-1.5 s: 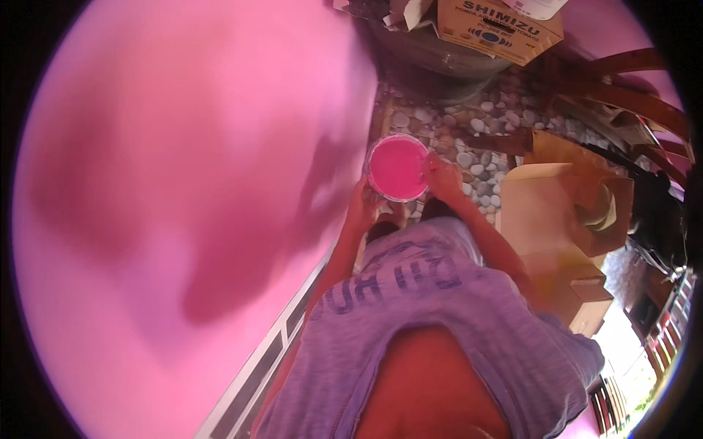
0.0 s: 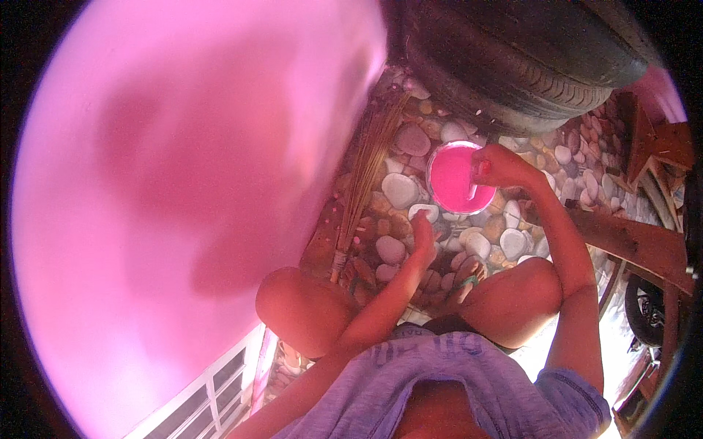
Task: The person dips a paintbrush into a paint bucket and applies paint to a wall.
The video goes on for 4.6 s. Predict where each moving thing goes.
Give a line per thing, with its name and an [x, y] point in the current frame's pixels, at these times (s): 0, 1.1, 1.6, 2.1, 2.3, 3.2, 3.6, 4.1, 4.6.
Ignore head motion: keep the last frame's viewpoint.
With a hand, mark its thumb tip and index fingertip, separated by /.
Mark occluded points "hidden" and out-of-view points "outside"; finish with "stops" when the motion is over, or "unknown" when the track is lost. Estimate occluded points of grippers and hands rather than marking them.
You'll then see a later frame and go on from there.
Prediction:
paintbrush with orange-tipped handle: [476, 179] [477, 191] [477, 182] [470, 185] [479, 190] [490, 186] [489, 170] [481, 175] [441, 127]
straw stick broom: [365, 176] hidden hidden hidden hidden [370, 215] stops
right hand: [472, 181]/[477, 170] [466, 178]/[484, 190] [467, 169]/[482, 179] [462, 177]/[476, 179] [465, 182]/[484, 180] [493, 178]/[498, 179] [499, 164]/[497, 164] [495, 192]/[487, 179] [457, 114]/[451, 120]

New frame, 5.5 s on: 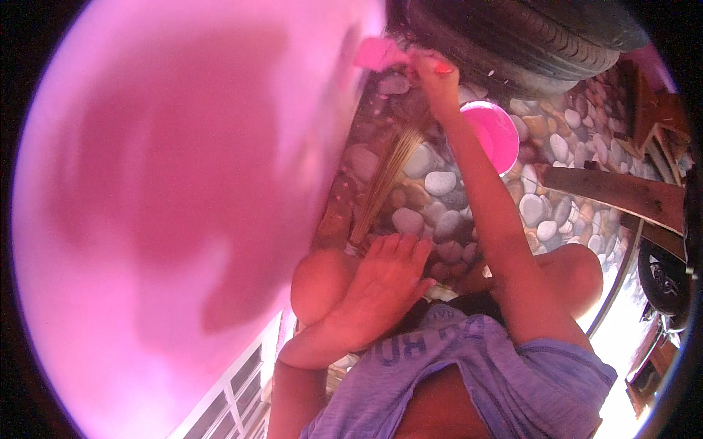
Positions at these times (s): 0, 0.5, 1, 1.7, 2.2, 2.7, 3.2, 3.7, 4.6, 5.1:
paintbrush with orange-tipped handle: [398, 57] [373, 40] [367, 65] [363, 77] [362, 113] [377, 129] [355, 97] [350, 25] [371, 40] outside
left hand: [426, 283]/[426, 241] [430, 280]/[429, 241] [434, 281]/[432, 243] [437, 287]/[436, 249] stops
right hand: [414, 54]/[407, 58] [405, 48]/[394, 46] [389, 65]/[381, 66] [389, 77]/[379, 80] [376, 111]/[372, 111] [384, 125]/[382, 125] [380, 99]/[375, 99] [384, 34]/[376, 37] [397, 41]/[390, 43] outside

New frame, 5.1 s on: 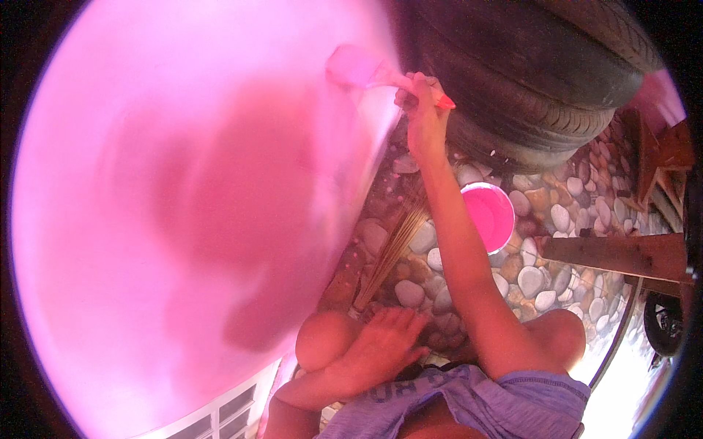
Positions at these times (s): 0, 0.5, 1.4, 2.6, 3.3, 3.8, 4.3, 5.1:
paintbrush with orange-tipped handle: [384, 77] [393, 121] [378, 105] [402, 154] [403, 154] [395, 115] [400, 102] [410, 132]
right hand: [417, 83]/[409, 84] [408, 117]/[404, 121] [411, 112]/[403, 109] [409, 152]/[407, 150] [412, 146]/[411, 147] [417, 116]/[411, 113] [418, 106]/[411, 109] [422, 128]/[416, 128]

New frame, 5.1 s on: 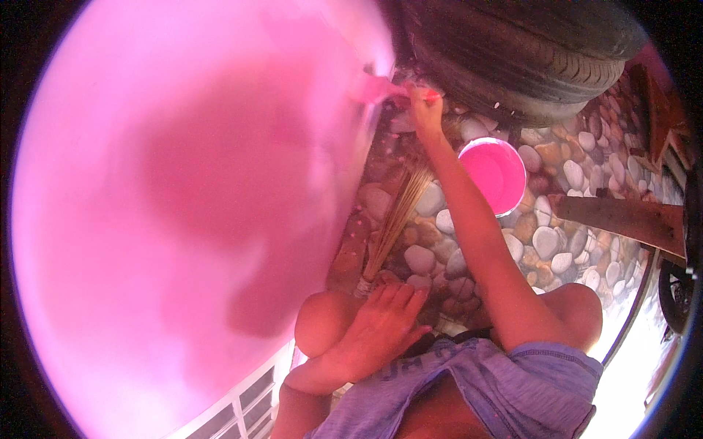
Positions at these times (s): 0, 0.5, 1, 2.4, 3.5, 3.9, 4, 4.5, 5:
paintbrush with orange-tipped handle: [394, 91] [360, 79] [382, 136] [378, 167] [348, 154] [365, 149] [346, 134] [386, 142] [360, 112]
left hand: [423, 328]/[420, 291] [421, 335]/[418, 298] [421, 333]/[419, 295] [420, 341]/[416, 306] [423, 342]/[420, 305] [423, 341]/[420, 305] [421, 343]/[419, 307] [422, 338]/[421, 303] [420, 337]/[419, 298]
right hand: [407, 85]/[400, 86] [395, 81]/[385, 79] [390, 133]/[387, 130] [387, 167]/[382, 163] [377, 160]/[368, 155] [377, 146]/[371, 143] [367, 129]/[357, 125] [387, 141]/[382, 139] [387, 108]/[375, 105]

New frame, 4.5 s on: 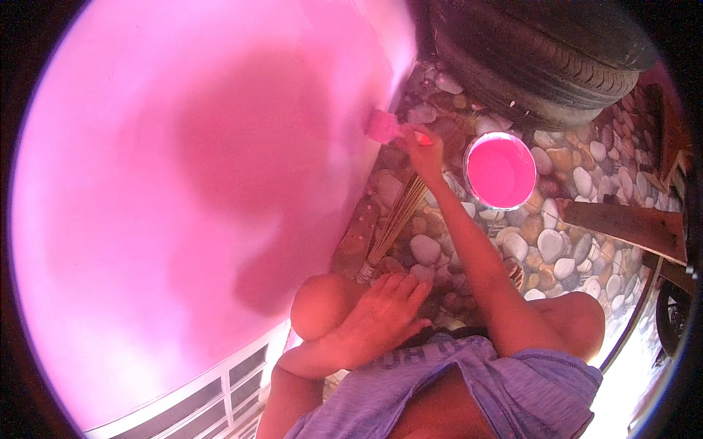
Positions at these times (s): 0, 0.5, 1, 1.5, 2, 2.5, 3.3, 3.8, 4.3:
paintbrush with orange-tipped handle: [398, 132] [375, 98] [354, 84] [356, 111] [352, 134] [358, 144] [385, 161] [382, 151] [338, 205]
left hand: [419, 323]/[421, 286] [417, 322]/[420, 281] [416, 321]/[415, 285] [417, 324]/[419, 284] [417, 325]/[418, 286] [415, 326]/[415, 289] [413, 329]/[414, 290] [410, 325]/[409, 286] [404, 331]/[406, 291]
right hand: [399, 131]/[394, 128] [402, 97]/[391, 93] [386, 88]/[376, 85] [379, 117]/[375, 112] [375, 131]/[370, 128] [373, 146]/[370, 145] [389, 160]/[386, 157] [398, 152]/[391, 150] [350, 207]/[346, 206]

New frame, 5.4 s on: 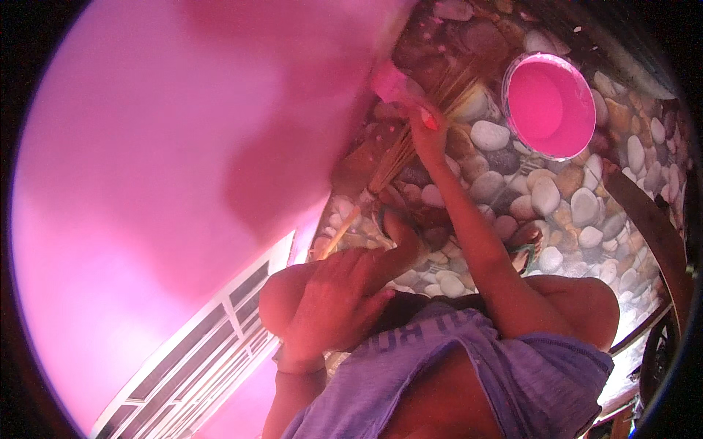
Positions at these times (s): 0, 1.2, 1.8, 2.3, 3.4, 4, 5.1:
paintbrush with orange-tipped handle: [404, 97] [393, 104] [385, 94] [284, 116] [349, 123] [342, 142] [286, 181]
left hand: [388, 294]/[379, 252] [398, 368]/[392, 346] [392, 376]/[396, 355] [395, 376]/[401, 353] [392, 380]/[404, 358] [389, 378]/[401, 353] [384, 390]/[400, 367]
right hand: [403, 107]/[400, 100] [397, 111]/[389, 104] [390, 102]/[384, 97] [322, 134]/[315, 118] [351, 133]/[349, 119] [346, 155]/[340, 141] [304, 196]/[297, 190]

